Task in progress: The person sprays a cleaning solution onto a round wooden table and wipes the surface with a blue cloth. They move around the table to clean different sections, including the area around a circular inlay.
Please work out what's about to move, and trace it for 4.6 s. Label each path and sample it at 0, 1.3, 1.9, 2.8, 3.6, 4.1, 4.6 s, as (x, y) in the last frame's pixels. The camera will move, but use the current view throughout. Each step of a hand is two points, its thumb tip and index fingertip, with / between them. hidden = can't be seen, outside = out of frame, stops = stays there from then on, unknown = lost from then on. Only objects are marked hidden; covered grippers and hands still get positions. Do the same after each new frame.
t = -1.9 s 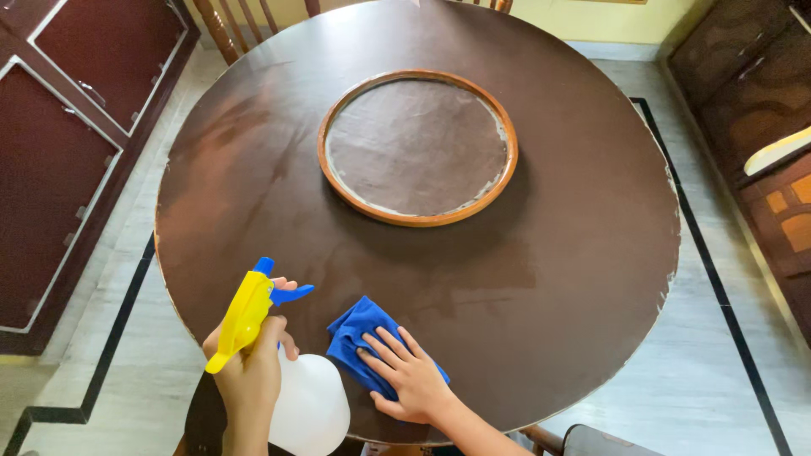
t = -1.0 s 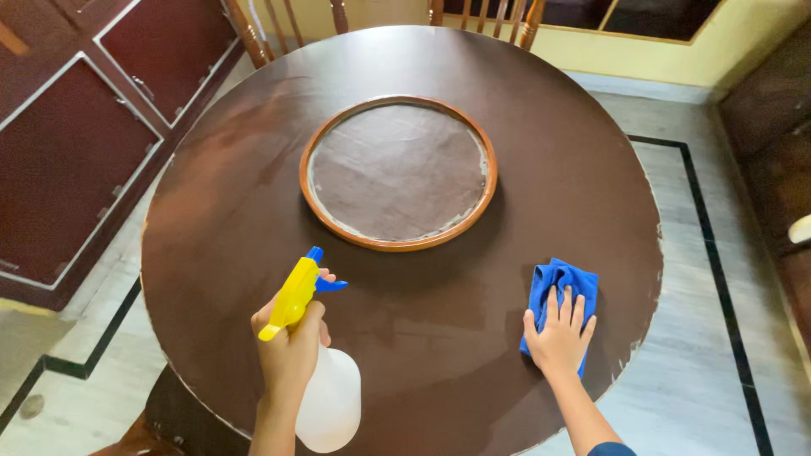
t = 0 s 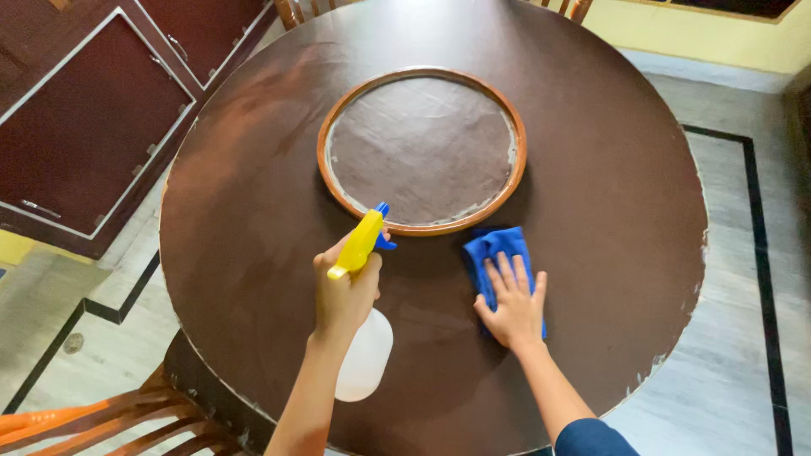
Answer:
blue cloth: (504, 279) (516, 260) (489, 162) (415, 187) (462, 125) (486, 123) (434, 113)
left hand: (373, 256)/(384, 231) (401, 175)/(400, 171) (372, 139)/(371, 131) (367, 133)/(364, 121) (370, 130)/(368, 115) (369, 128)/(365, 116) (363, 128)/(360, 115)
right hand: (478, 297)/(489, 259) (498, 285)/(504, 251) (472, 174)/(485, 142) (402, 219)/(380, 201) (442, 134)/(448, 106) (461, 129)/(476, 101) (410, 123)/(417, 92)

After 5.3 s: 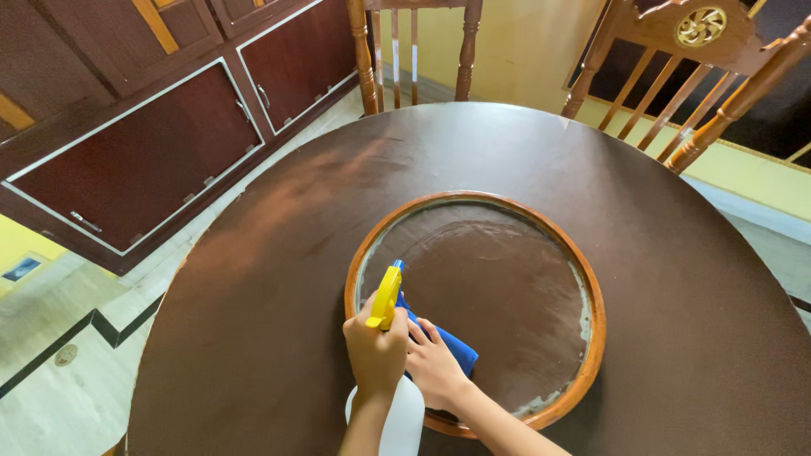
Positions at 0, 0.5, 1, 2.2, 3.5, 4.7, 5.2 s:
blue cloth: (431, 339) (400, 293) (447, 236) (444, 359) (532, 317) (399, 309) (431, 257)
left hand: (393, 309)/(397, 294) (389, 307)/(388, 279) (393, 304)/(392, 283) (407, 311)/(406, 291) (350, 290)/(351, 269) (353, 280)/(352, 255) (360, 278)/(365, 257)
right hand: (399, 382)/(386, 348) (388, 313)/(376, 280) (423, 246)/(430, 221) (416, 396)/(413, 356) (503, 302)/(537, 281) (373, 326)/(367, 292) (411, 262)/(413, 234)

